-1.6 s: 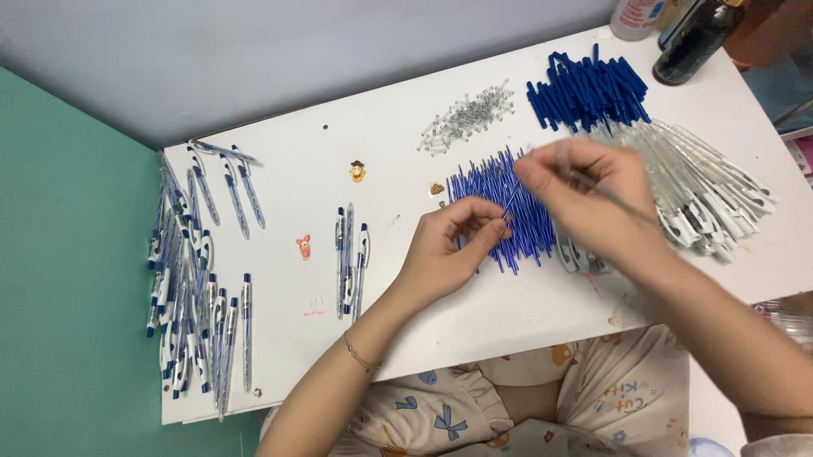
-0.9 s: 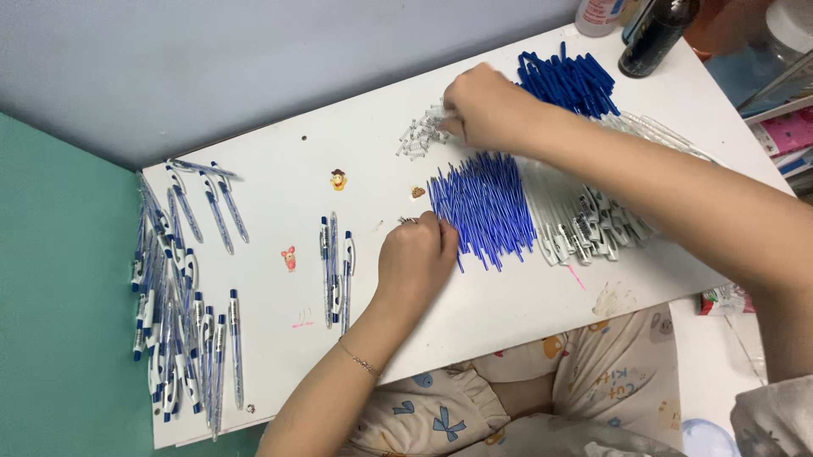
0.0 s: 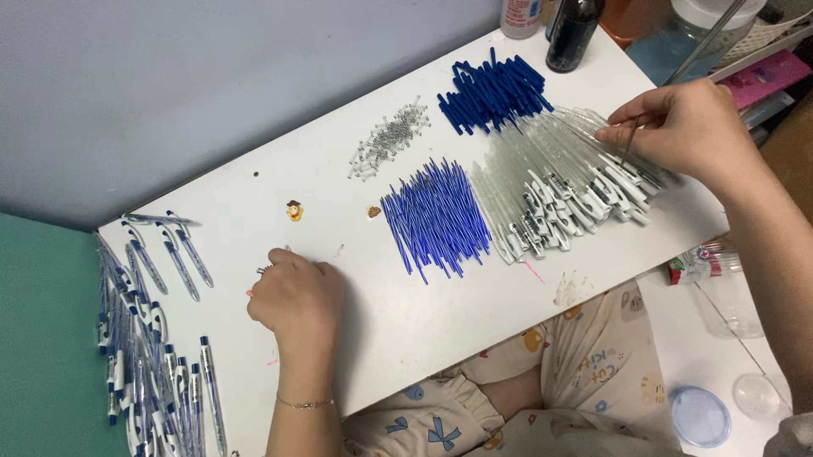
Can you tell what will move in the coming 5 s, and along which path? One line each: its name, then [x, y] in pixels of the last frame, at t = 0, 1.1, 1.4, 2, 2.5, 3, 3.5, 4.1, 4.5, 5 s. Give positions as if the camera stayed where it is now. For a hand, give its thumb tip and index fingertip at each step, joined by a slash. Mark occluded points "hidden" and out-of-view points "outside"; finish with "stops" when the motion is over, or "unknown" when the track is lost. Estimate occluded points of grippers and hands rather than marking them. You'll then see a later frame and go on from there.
metal tweezers: [631, 137] [403, 206] [404, 214] [411, 212] [433, 200] [570, 56] [524, 124] [466, 211] [564, 132] [474, 168]
clear pen with white clip: hidden [334, 249] [346, 252] [351, 247] [376, 242] [384, 238] [383, 262] [401, 191] [493, 89] [424, 136]
dark blue pen plunger: hidden [301, 183] [319, 188] [330, 186] [382, 204] [487, 71] hidden hidden hidden hidden
blue ink refill: hidden hidden hidden hidden hidden hidden hidden hidden [412, 207] [407, 227]
left hand: [302, 277]/[291, 277] [331, 253]/[325, 181] [344, 254]/[342, 185] [350, 248]/[356, 190] [368, 255]/[379, 208] [381, 237]/[400, 208] [372, 227]/[383, 205] [363, 224]/[365, 207] [396, 234]/[415, 225] [410, 243]/[414, 251]
right hand: [599, 135]/[615, 123] [351, 230]/[343, 224] [356, 235]/[353, 232] [364, 227]/[359, 227] [375, 195]/[377, 200] [486, 39]/[500, 54] [487, 73]/[509, 75] [426, 238]/[397, 186] [500, 57]/[490, 88] [399, 161]/[406, 167]

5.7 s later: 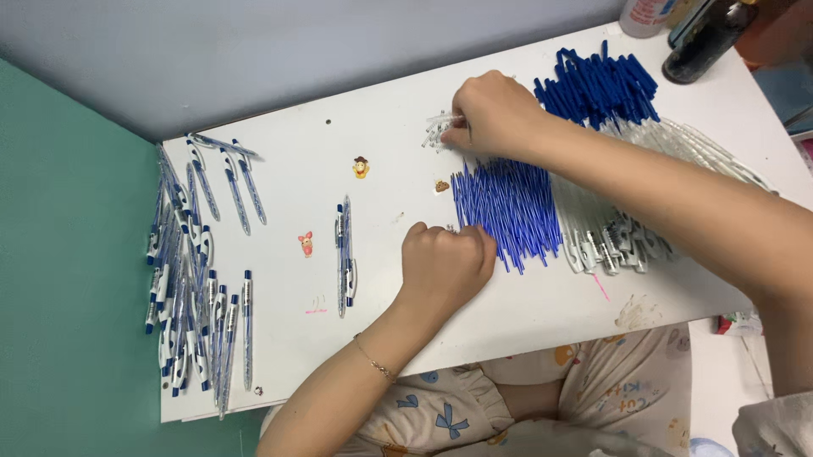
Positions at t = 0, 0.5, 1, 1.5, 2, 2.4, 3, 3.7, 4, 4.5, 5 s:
metal tweezers: hidden hidden [785, 169] outside outside [747, 149] [514, 195] [548, 148] [581, 143] [548, 167] [547, 176]
clear pen with white clip: hidden hidden [747, 194] [771, 185] [771, 191] hidden hidden hidden hidden hidden hidden
clear pen with white clip: [348, 250] [348, 250] hidden hidden hidden [439, 169] [413, 155] [446, 194] [465, 182] [443, 175] [454, 177]
clear pen with white clip: [340, 259] [340, 259] hidden hidden hidden [437, 196] [399, 217] [380, 272] stops
dark blue pen plunger: [349, 302] [349, 302] hidden hidden hidden hidden hidden [522, 152] [491, 122] [441, 100] [457, 105]
dark blue pen plunger: [340, 208] [340, 208] hidden hidden hidden [410, 143] hidden hidden hidden hidden hidden
left hand: [476, 230]/[464, 263] [436, 197]/[414, 214] [334, 240]/[336, 223] [334, 241]/[329, 223] [347, 237]/[346, 187] [434, 170]/[427, 136] [395, 151]/[394, 151] [370, 152]/[414, 171] [468, 198]/[492, 187] [448, 179]/[470, 152] [457, 183]/[475, 158]
right hand: [446, 139]/[469, 131] [656, 86]/[644, 63] [725, 173]/[740, 159] [763, 160]/[763, 149] [766, 154]/[760, 138] [670, 140]/[623, 123] [459, 182]/[457, 154] [494, 165]/[486, 163] [543, 101]/[525, 71] [507, 158]/[478, 155] [493, 160]/[473, 161]

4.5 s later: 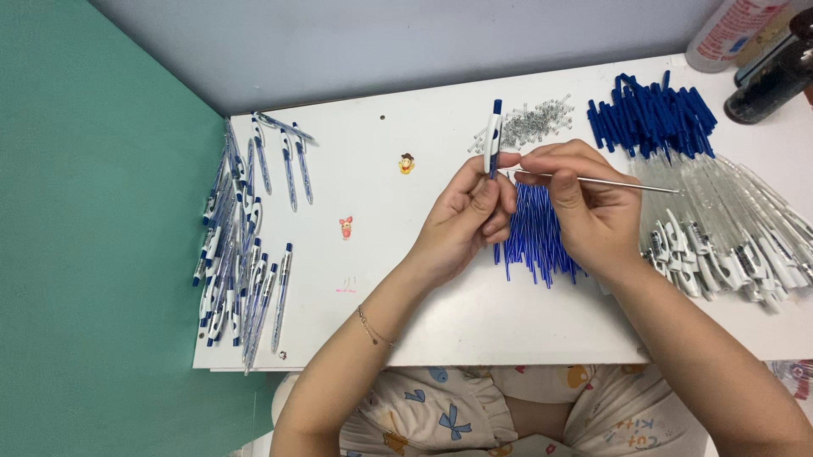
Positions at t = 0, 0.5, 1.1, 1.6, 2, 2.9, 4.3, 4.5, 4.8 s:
metal tweezers: [597, 182] [595, 190] [662, 158] [690, 166] [702, 144] [723, 106] [669, 133] hidden hidden
clear pen with white clip: [492, 175] [501, 179] [513, 191] [522, 204] [523, 193] [522, 226] [656, 92] [542, 105] [496, 114]
dark blue pen plunger: [497, 107] [512, 113] [542, 131] [610, 137] hidden hidden hidden hidden hidden
blue ink refill: hidden hidden hidden hidden hidden hidden [542, 183] [510, 194] hidden
left hand: [494, 181]/[519, 159] [502, 186]/[523, 165] [514, 200]/[537, 188] [523, 212]/[535, 205] [519, 199]/[537, 186] [507, 207]/[521, 156] [512, 222]/[497, 249] [505, 227]/[488, 253] [495, 252]/[490, 261]
right hand: [558, 167]/[528, 162] [543, 167]/[523, 166] [629, 126]/[593, 109] [654, 93]/[652, 113] [676, 95]/[687, 96] [703, 75]/[686, 75] [606, 85]/[604, 115] [527, 128]/[558, 138] [494, 138]/[516, 127]

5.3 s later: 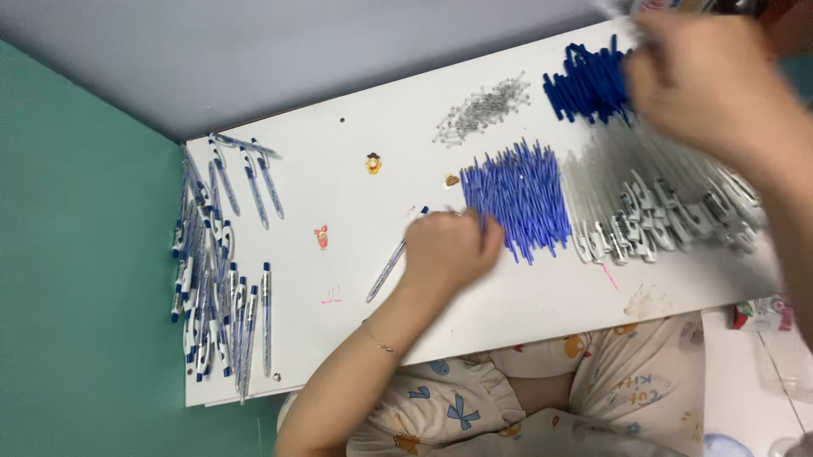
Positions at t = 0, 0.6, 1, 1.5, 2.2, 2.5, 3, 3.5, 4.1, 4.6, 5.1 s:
metal tweezers: hidden [798, 161] outside [548, 172] [568, 158] [568, 164] [599, 135] [617, 144] [635, 153] [658, 117] [593, 154]
clear pen with white clip: [642, 36] [740, 184] hidden hidden hidden hidden hidden hidden hidden hidden hidden
clear pen with white clip: [395, 258] [422, 235] [423, 216] [448, 176] [466, 174] [466, 171] [495, 191] [509, 215] [490, 181] [604, 88] [556, 110]
dark blue pen plunger: [424, 209] [435, 209] [416, 171] [403, 125] [434, 124] [435, 118] [526, 135] [623, 38] hidden hidden hidden
left hand: [487, 218]/[468, 235] [411, 231]/[383, 226] [416, 207]/[406, 218] [435, 178]/[446, 149] [468, 188]/[459, 153] [470, 185]/[460, 158] [491, 197]/[500, 170] [497, 196]/[485, 145] [465, 171]/[469, 170] [500, 198]/[514, 192] [508, 200]/[514, 193]
right hand: [643, 56]/[643, 56] [745, 169]/[753, 166] [782, 102]/[761, 88] [479, 179]/[462, 153] [502, 165]/[490, 162] [498, 167]/[488, 160] [532, 109]/[527, 123] [621, 46]/[640, 53] [555, 148]/[536, 99] [609, 52]/[577, 75] [525, 130]/[529, 132]

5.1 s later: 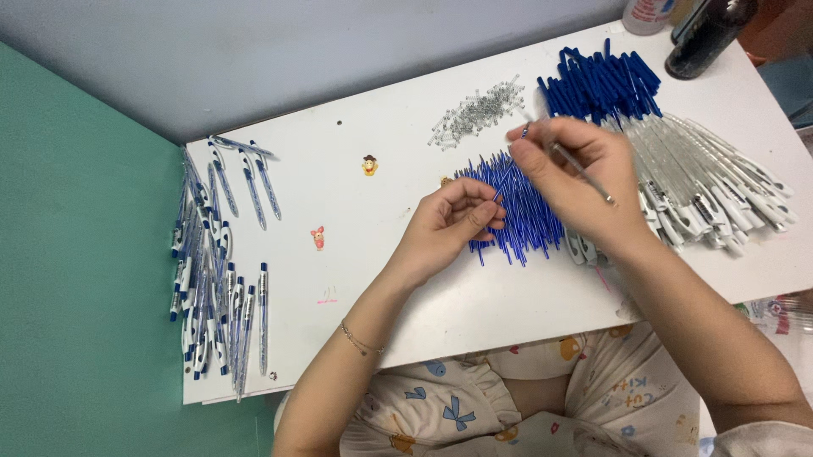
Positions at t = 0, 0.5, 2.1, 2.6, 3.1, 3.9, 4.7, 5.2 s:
metal tweezers: [574, 165] hidden hidden hidden hidden [561, 156] [554, 168] [570, 164]
clear pen with white clip: [531, 124] [484, 93] hidden hidden hidden hidden hidden hidden
clear pen with white clip: hidden hidden hidden hidden [280, 234] [399, 136] [466, 178] [469, 180]
small bunch of clear pens: hidden hidden hidden [231, 288] [283, 221] [340, 230] stops
dark blue pen plunger: hidden hidden hidden hidden hidden [407, 85] [458, 117] [467, 118]
left hand: [495, 209]/[501, 201] [455, 206]/[448, 191] [261, 278]/[176, 293] [249, 282]/[222, 295] [296, 223]/[264, 230] [408, 126]/[410, 145] [481, 187]/[485, 156] [483, 189]/[489, 165]
right hand: [508, 141]/[513, 142] [481, 107]/[506, 115] unknown

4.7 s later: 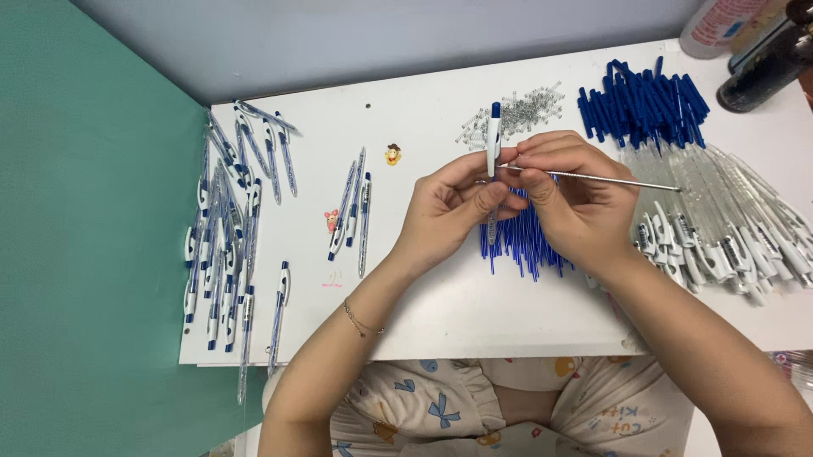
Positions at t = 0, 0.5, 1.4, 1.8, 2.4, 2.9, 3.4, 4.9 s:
metal tweezers: [591, 178] [608, 176] [669, 185] [729, 69] [628, 95] [602, 250] [683, 132] [504, 131]
clear pen with white clip: [493, 175] [496, 178] [528, 212] [523, 199] [518, 200] [523, 186] [581, 124] hidden
dark blue pen plunger: [495, 110] [505, 112] [585, 160] [674, 37] [617, 83] hidden hidden hidden
left hand: [508, 187]/[516, 155] [510, 189]/[519, 165] [530, 221]/[540, 201] [529, 213]/[545, 185] [518, 205]/[529, 199] [503, 184]/[485, 142] [514, 189]/[536, 188] [425, 185]/[418, 201]
right hand: [516, 163]/[520, 164] [539, 156]/[531, 153] [576, 152]/[577, 160] [648, 47]/[650, 61] [607, 95]/[621, 75] [536, 217]/[528, 176] [619, 65]/[604, 85] [497, 128]/[529, 116]

